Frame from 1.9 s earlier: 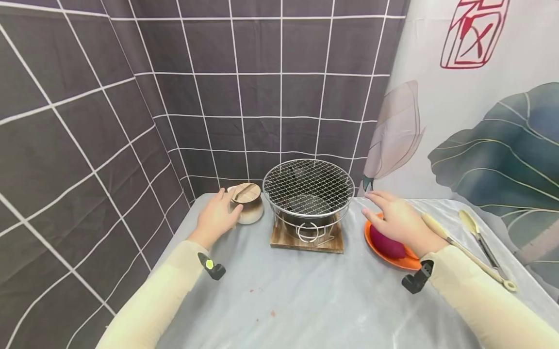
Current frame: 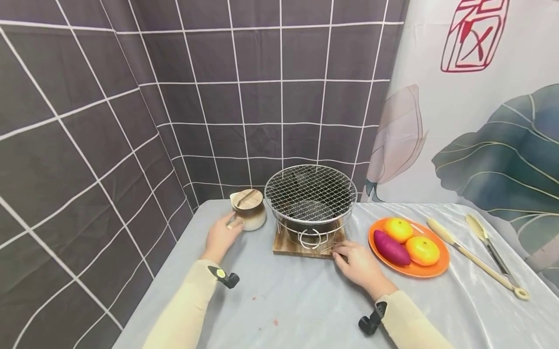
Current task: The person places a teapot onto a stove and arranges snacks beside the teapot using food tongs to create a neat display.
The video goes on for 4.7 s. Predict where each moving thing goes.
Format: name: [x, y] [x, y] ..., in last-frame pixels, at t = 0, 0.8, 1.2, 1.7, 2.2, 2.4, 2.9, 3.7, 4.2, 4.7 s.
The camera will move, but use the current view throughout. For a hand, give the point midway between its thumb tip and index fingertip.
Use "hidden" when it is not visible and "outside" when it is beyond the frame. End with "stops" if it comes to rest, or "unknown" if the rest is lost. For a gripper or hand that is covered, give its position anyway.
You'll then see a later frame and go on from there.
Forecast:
brown and cream ceramic teapot: [250, 209] [250, 210] [250, 210] [251, 210] [250, 208] [248, 204] [243, 190] [245, 169] [250, 160] [261, 155]
left hand: [241, 218] [245, 223] [244, 224] [242, 223] [242, 221] [240, 217] [233, 203] [234, 182] [238, 173] [247, 167]

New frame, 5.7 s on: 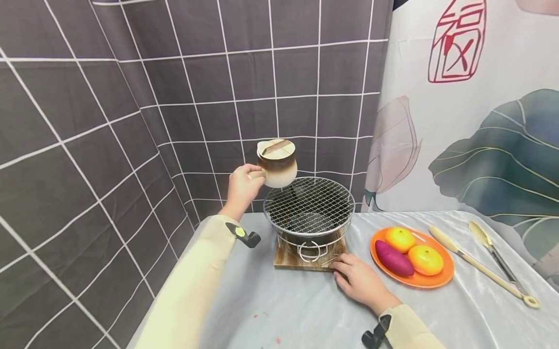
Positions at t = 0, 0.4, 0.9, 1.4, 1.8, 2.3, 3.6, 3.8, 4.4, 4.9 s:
brown and cream ceramic teapot: [278, 163] [284, 165] [289, 168] [290, 171] [292, 173] stops
left hand: [265, 174] [271, 176] [276, 179] [278, 181] [281, 182] [281, 184] [281, 181] [279, 179] [265, 185] [260, 202]

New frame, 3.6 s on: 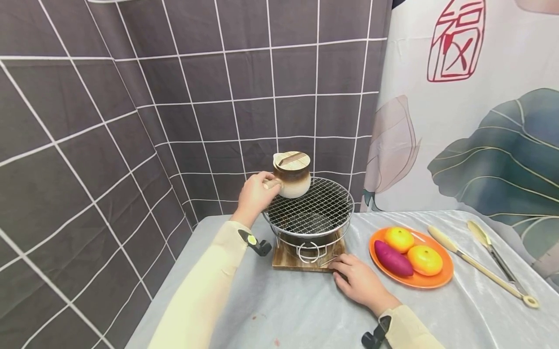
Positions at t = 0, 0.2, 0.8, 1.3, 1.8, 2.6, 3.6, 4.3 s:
left hand: [280, 182] [277, 180] [263, 185] [258, 203] [262, 226] [290, 256] [306, 272] [304, 272]

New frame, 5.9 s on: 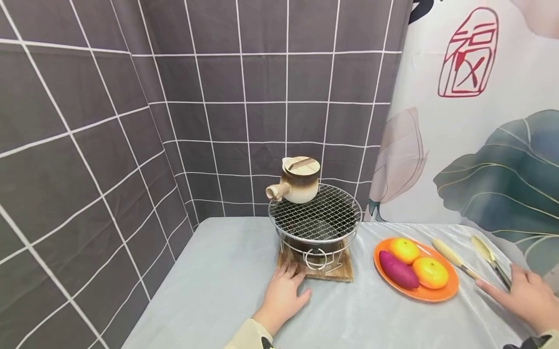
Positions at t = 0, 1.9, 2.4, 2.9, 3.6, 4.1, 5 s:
cream-tipped food tongs: [482, 269] hidden hidden hidden [494, 285] [489, 290] [480, 295]

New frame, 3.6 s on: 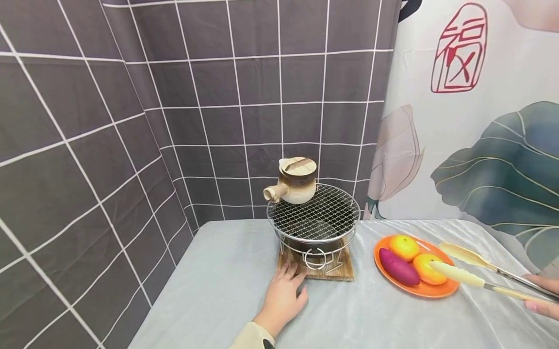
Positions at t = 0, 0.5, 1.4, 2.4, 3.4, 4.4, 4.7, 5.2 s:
cream-tipped food tongs: [494, 278] [490, 284] [481, 290] [485, 283] hidden [459, 232] [454, 225] [437, 212]
orange mandarin: [431, 269] [431, 269] [431, 269] [435, 263] hidden [411, 218] [407, 212] [395, 202]
right hand: [529, 291] [527, 298] [519, 302] [524, 296] unknown

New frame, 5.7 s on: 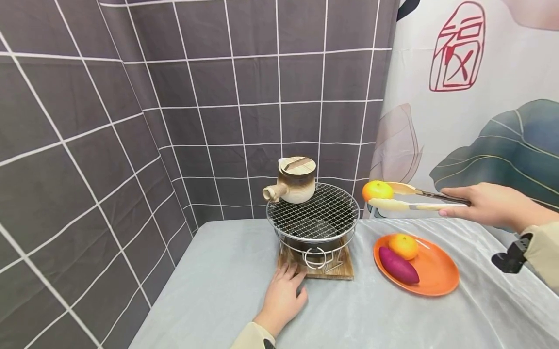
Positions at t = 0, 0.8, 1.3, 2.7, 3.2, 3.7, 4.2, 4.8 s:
cream-tipped food tongs: [418, 200] [393, 192] [378, 190] [366, 192] [370, 191] [398, 192] [428, 214] [439, 238]
orange mandarin: [378, 193] [355, 186] [342, 184] [332, 189] stops
right hand: [449, 203] [419, 194] [401, 192] [388, 195] [394, 193] [425, 197] [459, 221] [474, 247]

